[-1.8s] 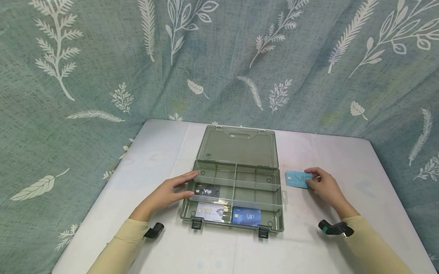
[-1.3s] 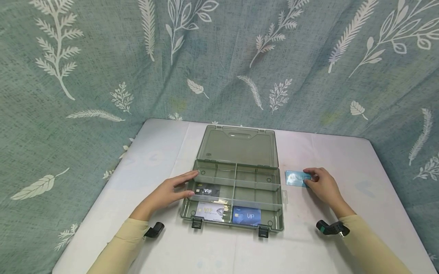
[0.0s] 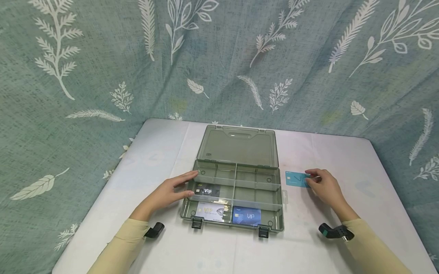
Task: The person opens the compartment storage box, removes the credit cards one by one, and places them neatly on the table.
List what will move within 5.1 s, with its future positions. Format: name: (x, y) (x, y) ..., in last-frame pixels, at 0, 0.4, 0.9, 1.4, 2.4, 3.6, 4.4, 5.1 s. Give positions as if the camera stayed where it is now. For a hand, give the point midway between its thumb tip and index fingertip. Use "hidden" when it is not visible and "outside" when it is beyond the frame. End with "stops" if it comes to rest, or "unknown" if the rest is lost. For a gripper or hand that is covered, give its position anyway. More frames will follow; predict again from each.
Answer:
right hand: (298, 175) (292, 176) (281, 179) (269, 186) (253, 211) (250, 214) (249, 208) (239, 203)

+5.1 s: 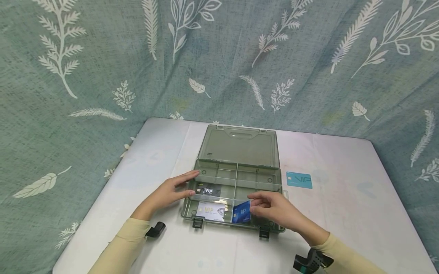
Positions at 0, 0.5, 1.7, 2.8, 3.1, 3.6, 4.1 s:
dark blue VIP card: (242, 212) (244, 213) (254, 211) (283, 196) (293, 194) (311, 188) (325, 185)
right hand: (240, 202) (237, 206) (252, 201) (283, 187) (292, 184) (310, 180) (326, 178)

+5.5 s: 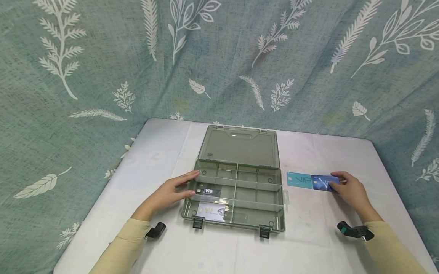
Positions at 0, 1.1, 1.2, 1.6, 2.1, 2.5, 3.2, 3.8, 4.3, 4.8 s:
right hand: (323, 179) (325, 180) (325, 179) (322, 179) (310, 178) (300, 180) (282, 184) (266, 190) (252, 190) (238, 191)

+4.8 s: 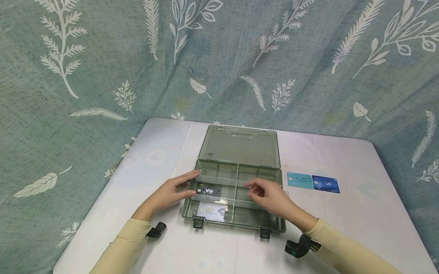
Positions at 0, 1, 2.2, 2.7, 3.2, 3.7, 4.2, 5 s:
right hand: (238, 191) (214, 186) (207, 187) (208, 185) (205, 180) (200, 179) (195, 181) (198, 182)

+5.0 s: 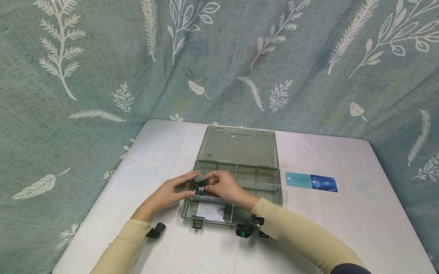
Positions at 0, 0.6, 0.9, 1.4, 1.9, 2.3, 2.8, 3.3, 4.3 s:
black VIP card: (202, 188) (213, 188) (221, 188) (234, 189) (247, 190) (257, 191) (275, 190) (294, 190) (302, 197)
right hand: (197, 183) (208, 183) (217, 183) (231, 184) (245, 184) (256, 185) (274, 185) (293, 185) (300, 193)

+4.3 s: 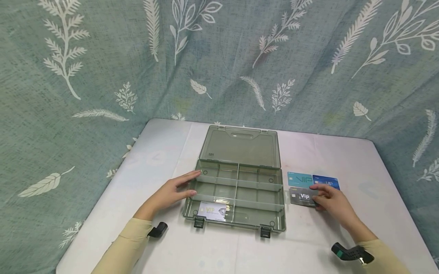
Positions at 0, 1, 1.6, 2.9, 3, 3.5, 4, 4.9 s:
right hand: (303, 193) (300, 193) (302, 189) (266, 190) (263, 191) (250, 193) (233, 195) (212, 199)

